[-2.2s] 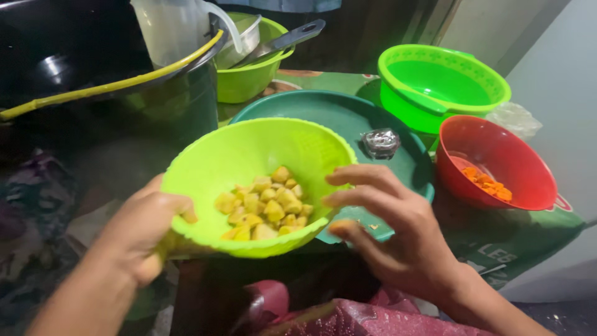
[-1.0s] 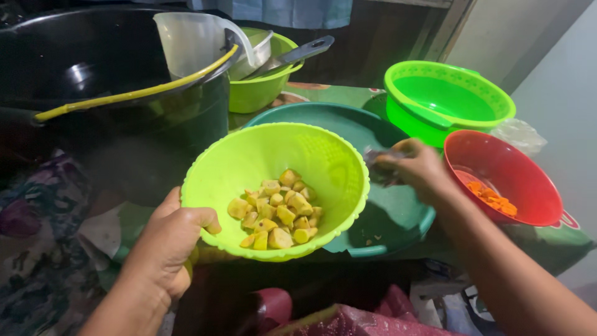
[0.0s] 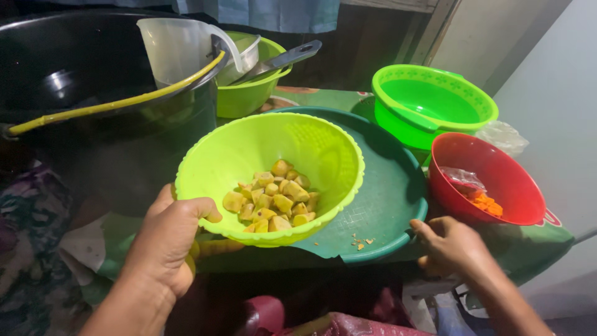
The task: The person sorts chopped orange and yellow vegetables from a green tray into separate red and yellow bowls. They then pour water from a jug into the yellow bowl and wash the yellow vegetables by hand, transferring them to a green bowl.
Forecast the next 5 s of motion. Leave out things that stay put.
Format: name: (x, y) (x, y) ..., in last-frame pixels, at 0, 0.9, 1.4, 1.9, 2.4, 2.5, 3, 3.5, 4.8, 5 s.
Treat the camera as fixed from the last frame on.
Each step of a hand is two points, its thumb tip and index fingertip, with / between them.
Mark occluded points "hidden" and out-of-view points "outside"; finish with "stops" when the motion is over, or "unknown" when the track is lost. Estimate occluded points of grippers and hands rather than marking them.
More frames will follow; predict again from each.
lime-yellow bowl of chopped yellow vegetables: (270, 179) (277, 188) (277, 164) (279, 163) (283, 162) (279, 167) stops
round teal plastic tray: (369, 182) (373, 152) (516, 120) outside outside outside outside outside outside outside
left hand: (215, 209)/(212, 179) (199, 215)/(207, 178) (206, 191)/(210, 167) (259, 174)/(239, 165) (261, 184)/(230, 167) (285, 171)/(263, 137) (484, 58)/(479, 83) (582, 142)/(585, 151) outside outside
right hand: (413, 223)/(419, 235) (417, 195)/(417, 194) (552, 162)/(544, 156) outside outside outside outside outside unknown

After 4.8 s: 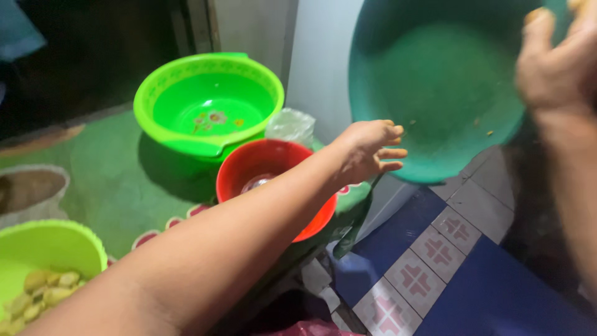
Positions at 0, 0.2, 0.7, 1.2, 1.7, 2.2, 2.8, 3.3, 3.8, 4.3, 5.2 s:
round teal plastic tray: (443, 79) (446, 30) outside outside outside (483, 103) (444, 122) (444, 129) (426, 124) (425, 126) (377, 88)
left hand: (400, 129)/(394, 125) (409, 121)/(407, 121) (452, 105)/(440, 100) (508, 94)/(474, 90) (500, 125)/(478, 117) (440, 163)/(421, 144) (419, 170)/(401, 153) (413, 173)/(399, 160) (404, 163)/(395, 158) (406, 162)/(398, 154) (419, 205)/(404, 202)

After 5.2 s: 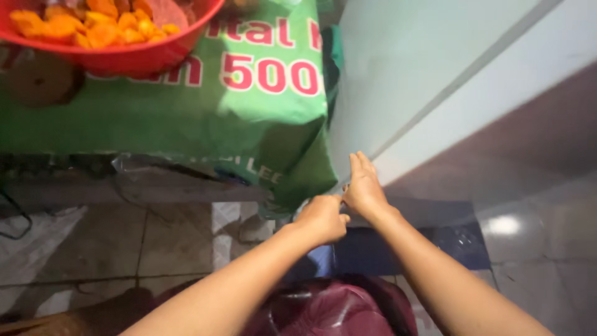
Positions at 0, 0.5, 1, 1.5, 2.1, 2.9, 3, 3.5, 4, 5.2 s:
left hand: (348, 220)/(339, 207) (353, 147)/(345, 93) unknown
right hand: (348, 186)/(357, 153) (379, 123)/(411, 36) unknown

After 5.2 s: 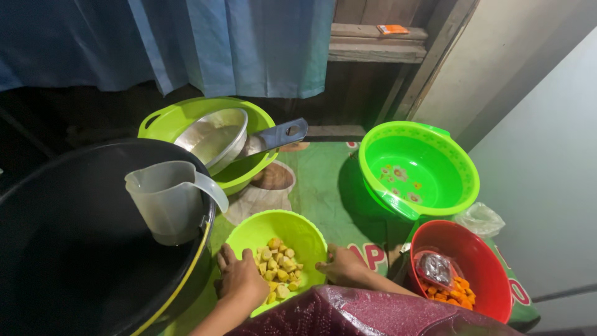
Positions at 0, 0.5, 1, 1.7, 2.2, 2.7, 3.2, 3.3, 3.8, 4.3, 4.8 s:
lime-yellow bowl of chopped yellow vegetables: (276, 257) (291, 256) (291, 260) (291, 261) (286, 258) (284, 258) (283, 258) (283, 258) (282, 258) (271, 261) (272, 261)
red bowl of chopped orange vegetables: (459, 273) (459, 273) (459, 273) (459, 273) (459, 273) (459, 273) (459, 273) (459, 273) (474, 283) (463, 272) (373, 263)
small wooden cutting board: (399, 257) (399, 257) (399, 257) (399, 257) (399, 257) (399, 257) (394, 264) (394, 266) (424, 335) stops
left hand: (262, 286)/(247, 253) (264, 282)/(259, 256) (260, 287)/(259, 253) (265, 286)/(262, 254) (261, 277)/(255, 251) (255, 282)/(246, 254) (254, 280)/(246, 255) (254, 280)/(246, 255) (254, 280)/(247, 254) (239, 282)/(236, 255) (240, 280)/(237, 254)
right hand: (319, 265)/(325, 253) (335, 255)/(338, 248) (335, 265)/(337, 257) (339, 268)/(347, 237) (334, 268)/(340, 239) (349, 264)/(358, 244) (383, 288)/(387, 271) (386, 289)/(387, 271) (424, 293)/(433, 279) (452, 314)/(450, 291) (375, 310)/(378, 304)

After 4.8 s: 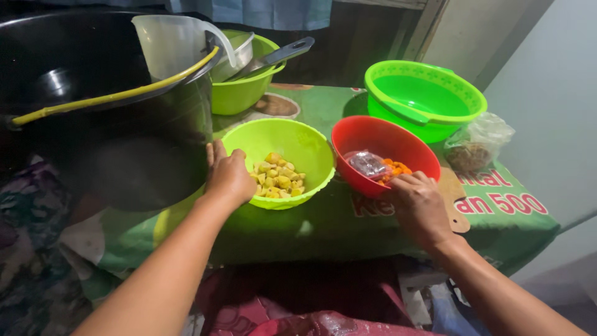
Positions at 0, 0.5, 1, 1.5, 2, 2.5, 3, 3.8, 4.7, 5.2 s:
bright green basin with handles: (424, 98) (424, 98) (425, 96) (377, 87) (340, 87) (331, 83) stops
translucent plastic measuring jug: (172, 49) (172, 49) (172, 49) (172, 49) (172, 49) (178, 33) (171, 46) (153, 81) (147, 55) (125, 17)
left hand: (243, 177)/(241, 154) (282, 172)/(270, 161) (313, 197)/(303, 199) (310, 198)/(302, 200) (310, 195)/(301, 194) (190, 45)/(170, 36) (141, 58)/(125, 40) (102, 25)/(55, 5) outside outside
right hand: (386, 196)/(390, 190) (394, 175)/(390, 154) (391, 121)/(399, 109) (349, 116)/(350, 100) (322, 123)/(321, 101) (211, 33)/(212, 29) (202, 36)/(197, 27) (139, 69)/(127, 52) (127, 21)/(123, 22) outside

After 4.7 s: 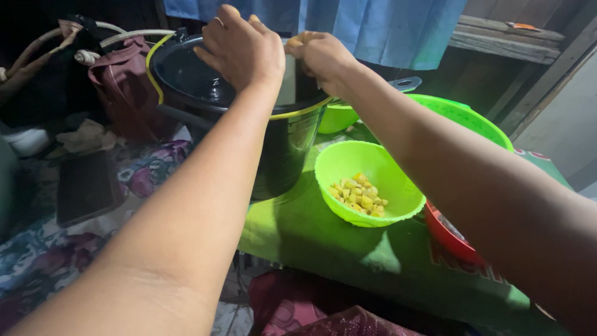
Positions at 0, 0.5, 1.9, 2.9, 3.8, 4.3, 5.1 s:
translucent plastic measuring jug: (291, 75) (287, 43) (447, 154) (451, 186) (436, 182) (434, 173) (293, 44)
left hand: (253, 19)/(232, 13) (251, 17)/(239, 13) (370, 176)/(358, 166) (351, 194)/(344, 201) (351, 193)/(343, 203) (357, 194)/(348, 205) (356, 195)/(350, 204)
right hand: (289, 47)/(285, 47) (314, 14)/(312, 17) (486, 133)/(480, 132) (463, 168)/(457, 164) (440, 180)/(432, 181) (432, 204)/(425, 204) (331, 59)/(318, 55)

